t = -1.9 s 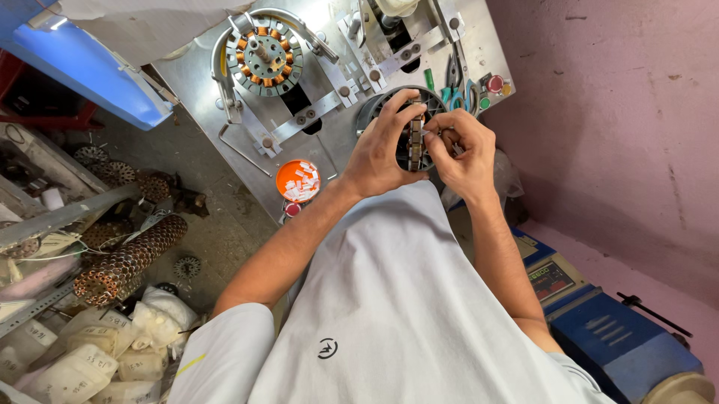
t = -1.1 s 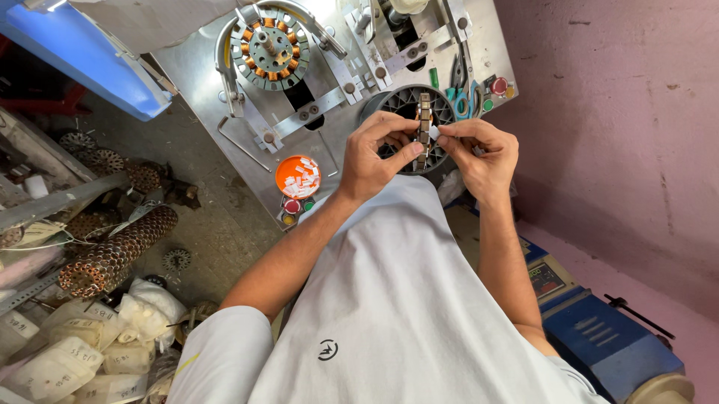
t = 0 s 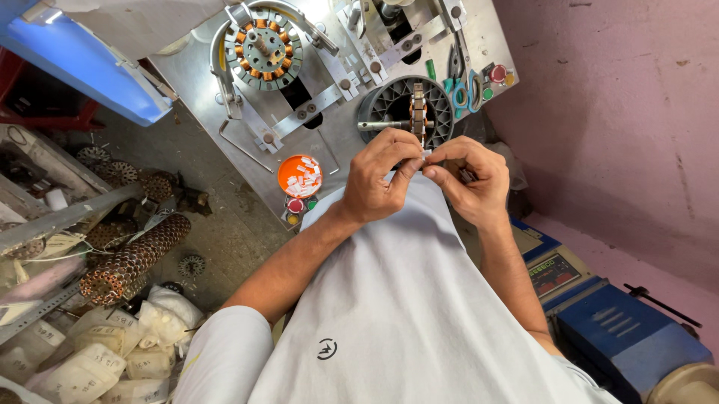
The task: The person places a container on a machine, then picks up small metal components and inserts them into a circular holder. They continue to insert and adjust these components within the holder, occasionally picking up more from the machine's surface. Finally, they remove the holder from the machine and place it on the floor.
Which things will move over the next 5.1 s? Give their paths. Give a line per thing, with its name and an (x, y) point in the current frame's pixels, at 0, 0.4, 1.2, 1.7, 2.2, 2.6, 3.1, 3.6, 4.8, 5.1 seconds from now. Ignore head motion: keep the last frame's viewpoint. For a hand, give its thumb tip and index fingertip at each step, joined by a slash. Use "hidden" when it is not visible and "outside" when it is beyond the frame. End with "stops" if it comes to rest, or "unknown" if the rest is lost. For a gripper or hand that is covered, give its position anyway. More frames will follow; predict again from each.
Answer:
copper-wound stator with shaft and white inserts: (418, 113) (420, 113) (416, 122) (417, 122) (421, 126) (416, 113) (416, 113) (416, 113) (426, 121) (426, 128)
small white insulation piece: (426, 156) (431, 127) (427, 123) (427, 121) hidden hidden hidden hidden hidden hidden
small white insulation piece: hidden hidden hidden hidden hidden (453, 170) (443, 162) (440, 149) (438, 119) (437, 110)
left hand: (419, 157)/(418, 155) (421, 141)/(419, 124) (413, 131)/(411, 118) (408, 125)/(412, 118) (410, 132)/(412, 122) (440, 167)/(440, 158) (435, 156)/(429, 152) (429, 149)/(429, 144) (435, 151)/(426, 93) (433, 170)/(433, 91)
right hand: (427, 164)/(435, 157) (434, 137)/(438, 121) (429, 131)/(435, 110) (429, 125)/(434, 118) (432, 131)/(435, 125) (500, 116)/(436, 109) (483, 134)/(448, 144) (444, 146)/(453, 143) (442, 131)/(449, 115) (441, 114)/(445, 107)

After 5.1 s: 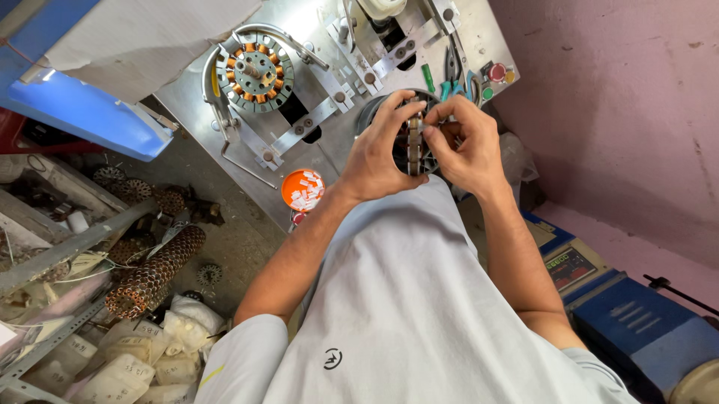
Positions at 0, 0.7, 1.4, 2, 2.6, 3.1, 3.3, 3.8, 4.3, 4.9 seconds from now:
copper-wound stator with shaft and white inserts: (415, 140) (413, 132) (411, 131) (408, 133) (407, 131) (399, 141) stops
small white insulation piece: (425, 121) (424, 136) (422, 129) hidden hidden hidden hidden hidden hidden hidden
left hand: (426, 180)/(419, 103) (409, 150)/(397, 119) (403, 141)/(406, 132) (404, 138)/(406, 135) (405, 142)/(402, 134) (411, 165)/(396, 152) (473, 282)/(455, 263) (566, 353)/(563, 336) (480, 205)/(476, 191) (433, 172)/(437, 158)
right hand: (429, 124)/(433, 118) (427, 146)/(434, 122) (420, 141)/(426, 131) (424, 139)/(426, 132) (427, 143)/(428, 136) (430, 152)/(428, 144) (440, 152)/(450, 139) (436, 162)/(443, 146) (529, 163)/(469, 130) (443, 185)/(448, 183)

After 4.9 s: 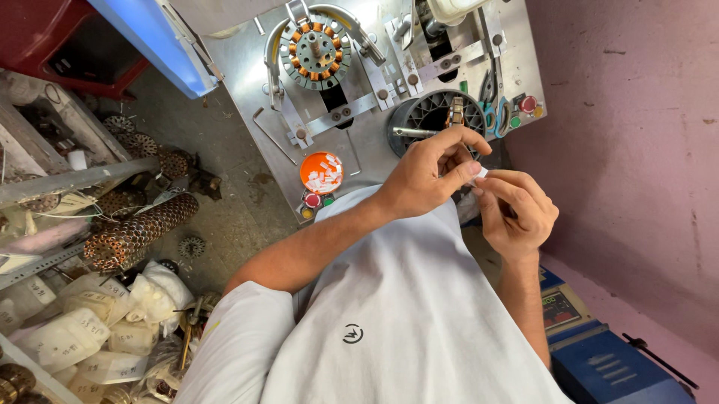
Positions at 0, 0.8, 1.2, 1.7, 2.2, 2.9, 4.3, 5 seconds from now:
copper-wound stator with shaft and white inserts: (456, 118) (456, 118) (468, 135) (468, 136) (464, 127) (463, 137) (481, 107) (448, 112)
small white insulation piece: (481, 173) (475, 172) (482, 131) (474, 132) (472, 133) hidden hidden hidden
left hand: (477, 165)/(483, 154) (464, 181)/(469, 176) (471, 178)/(472, 86) (461, 181)/(475, 105) (461, 147)/(459, 117) (453, 139)/(458, 132) (463, 117)/(455, 102) (265, 22)/(276, 31)
right hand: (479, 183)/(487, 180) (474, 179)/(482, 174) (485, 138)/(492, 128) (480, 137)/(480, 130) (474, 139)/(484, 123) (471, 141)/(477, 135) outside outside

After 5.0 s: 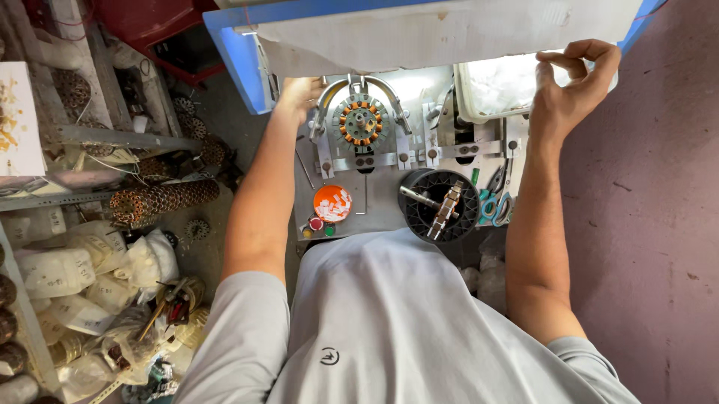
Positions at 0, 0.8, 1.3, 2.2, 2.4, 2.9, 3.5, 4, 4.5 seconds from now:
small hex key: (365, 195) (365, 195) (365, 195) (365, 195) (365, 195) (365, 195) (347, 194) (376, 168) (376, 161)
left hand: (317, 68)/(325, 76) (330, 119)/(333, 81) (339, 163)/(338, 142) (365, 196)/(364, 191) (366, 199)/(365, 194) (306, 195)/(303, 167) (348, 181)/(350, 176) (360, 147)/(364, 138) (365, 144)/(362, 134)
right hand: (548, 68)/(572, 57) (345, 85)/(358, 77) (327, 84)/(337, 66) (385, 190)/(373, 185) (381, 198)/(378, 199) (329, 186)/(327, 177) (342, 206)/(346, 204) (375, 171)/(369, 176) (378, 159)/(370, 171)

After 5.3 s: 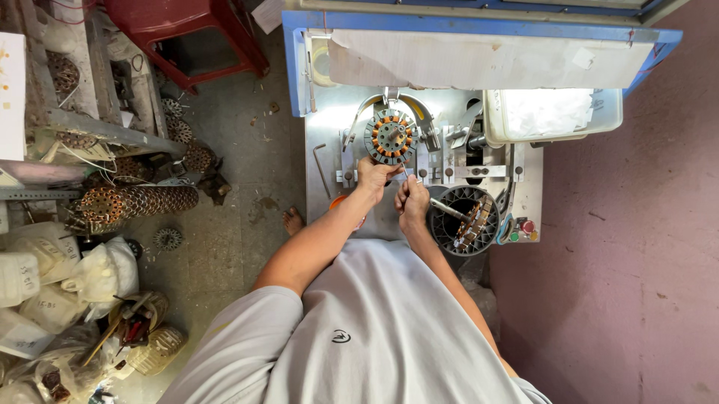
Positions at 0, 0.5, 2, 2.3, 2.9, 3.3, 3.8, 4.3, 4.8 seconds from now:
copper-wound stator with shaft: (391, 136) (391, 136) (391, 136) (386, 133) (388, 138) (349, 230) (347, 268) (387, 274) (398, 251)
small hex key: (404, 172) (402, 170) (390, 208) (387, 216) (387, 216) (387, 216) (387, 216) (387, 216) hidden
left hand: (399, 162)/(398, 152) (398, 162)/(398, 152) (377, 198)/(367, 175) (381, 166)/(370, 142) (304, 195)/(304, 184) (316, 236)/(313, 232) (322, 276)/(326, 275) (364, 279)/(369, 277) (303, 320)/(308, 313)
right hand: (414, 174)/(407, 189) (414, 173)/(409, 189) (387, 224)/(404, 223) (382, 131)/(395, 121) (418, 127)/(410, 136) (394, 235)/(384, 236) (382, 279)/(377, 278) (406, 286)/(407, 287) (393, 263)/(401, 266)

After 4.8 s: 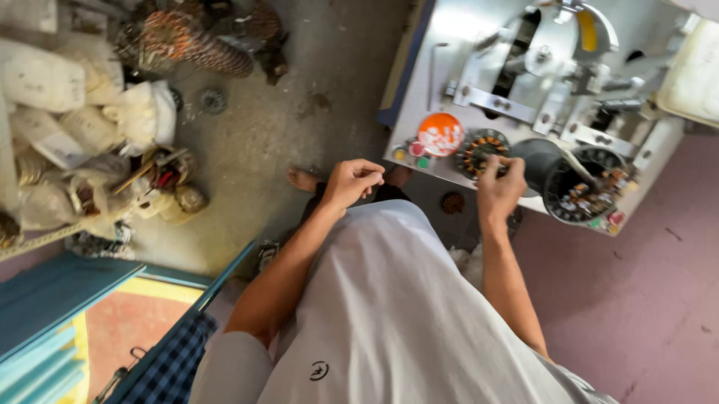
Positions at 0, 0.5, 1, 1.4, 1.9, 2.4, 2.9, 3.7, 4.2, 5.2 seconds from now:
copper-wound stator with shaft: (484, 155) (530, 146) (454, 128) stops
unwound grey stator core with shaft: (211, 101) (211, 101) (211, 101) (211, 101) (221, 29) (267, 115) (300, 174) (522, 28) (534, 16) (533, 15)
left hand: (377, 174)/(381, 171) (255, 149)/(257, 146) (213, 130)/(191, 127) (222, 115)/(201, 110) (222, 104)/(204, 97) (240, 159)/(235, 155) (256, 175)/(260, 169) (504, 42)/(488, 35) (511, 32)/(501, 11) (512, 29)/(502, 10)
right hand: (493, 156)/(496, 163) (490, 153)/(531, 160) (257, 85)/(263, 83) (229, 76)/(234, 75) (221, 32)/(228, 45) (275, 119)/(280, 136) (303, 186)/(305, 198) (521, 37)/(518, 57) (536, 25)/(553, 23) (531, 24)/(558, 8)

